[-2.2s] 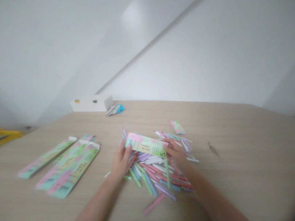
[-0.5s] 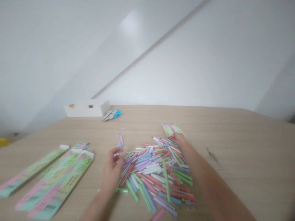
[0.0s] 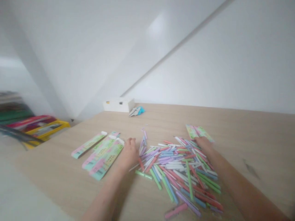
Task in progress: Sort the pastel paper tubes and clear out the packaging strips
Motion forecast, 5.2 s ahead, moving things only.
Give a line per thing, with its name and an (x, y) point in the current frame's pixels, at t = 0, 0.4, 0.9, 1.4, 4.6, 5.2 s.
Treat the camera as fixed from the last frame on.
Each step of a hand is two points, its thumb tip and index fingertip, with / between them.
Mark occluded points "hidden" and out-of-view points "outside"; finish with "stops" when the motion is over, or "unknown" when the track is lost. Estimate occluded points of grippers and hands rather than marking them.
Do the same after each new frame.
pastel pink and green carton: (108, 160) (110, 156) (110, 157) (112, 156) (118, 151) (157, 149)
left hand: (135, 149)/(135, 140) (115, 157)/(111, 150) (115, 157)/(111, 153) (118, 157)/(112, 151) (121, 153)/(116, 149) (158, 154)/(154, 143)

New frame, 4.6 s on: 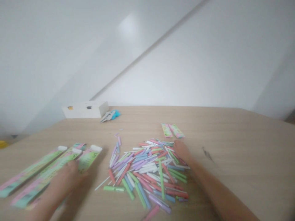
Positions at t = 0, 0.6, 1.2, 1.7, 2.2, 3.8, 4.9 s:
pastel pink and green carton: (79, 168) (127, 155) (128, 159) (134, 162) (135, 164) (135, 167) (136, 168)
left hand: (86, 169)/(79, 166) (130, 160)/(125, 149) (130, 164)/(127, 152) (133, 167)/(132, 152) (134, 171)/(134, 153) (138, 172)/(138, 152) (139, 174)/(139, 153)

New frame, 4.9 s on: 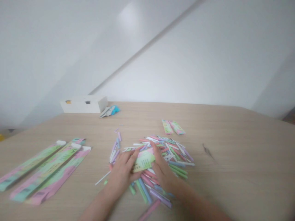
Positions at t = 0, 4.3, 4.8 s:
pastel pink and green carton: (138, 163) (160, 127) (160, 127)
left hand: (140, 169)/(140, 149) (138, 143)/(142, 140) (138, 144)/(141, 141)

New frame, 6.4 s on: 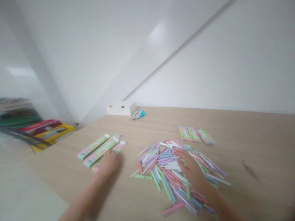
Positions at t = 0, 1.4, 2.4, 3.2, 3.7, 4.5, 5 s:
pastel pink and green carton: (112, 155) (123, 154) (173, 151) (171, 174) (156, 154) (161, 156) (156, 149)
left hand: (117, 157)/(115, 155) (128, 155)/(121, 147) (170, 166)/(164, 145) (172, 164)/(177, 158) (157, 149)/(161, 147) (162, 163)/(168, 149) (157, 153)/(160, 144)
right hand: (179, 159)/(174, 156) (175, 164)/(171, 160) (182, 152)/(183, 158) (173, 158)/(170, 151) (166, 181)/(166, 155) (174, 161)/(163, 169) (170, 168)/(170, 153)

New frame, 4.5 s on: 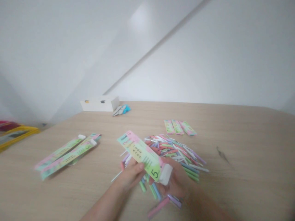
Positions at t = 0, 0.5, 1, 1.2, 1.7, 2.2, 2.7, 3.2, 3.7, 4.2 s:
pastel pink and green carton: (144, 156) (138, 148) (136, 148) (137, 149) (137, 150) (137, 151) (135, 151) (134, 149) stops
left hand: (145, 164)/(153, 146) (139, 153)/(144, 141) (141, 155)/(144, 143) (140, 153)/(143, 143) (140, 155)/(144, 143) (145, 157)/(147, 147) (146, 156)/(145, 146) (144, 152)/(140, 141) stops
right hand: (159, 158)/(147, 168) (155, 167)/(155, 150) (158, 165)/(155, 157) (161, 161)/(158, 156) (160, 156)/(160, 157) (158, 157)/(160, 155) (159, 158)/(161, 152) (153, 166)/(156, 147) (154, 167)/(156, 147) (154, 163)/(156, 147)

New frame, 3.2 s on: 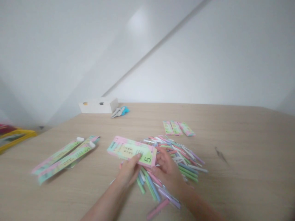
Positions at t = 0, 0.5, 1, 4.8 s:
pastel pink and green carton: (132, 151) (132, 151) (132, 151) (168, 127)
left hand: (142, 153)/(139, 143) (143, 155)/(142, 144) (143, 154)/(141, 143) (135, 147)/(133, 143)
right hand: (152, 168)/(155, 149) (153, 168)/(154, 148) (153, 165)/(155, 149) (176, 129)/(175, 130)

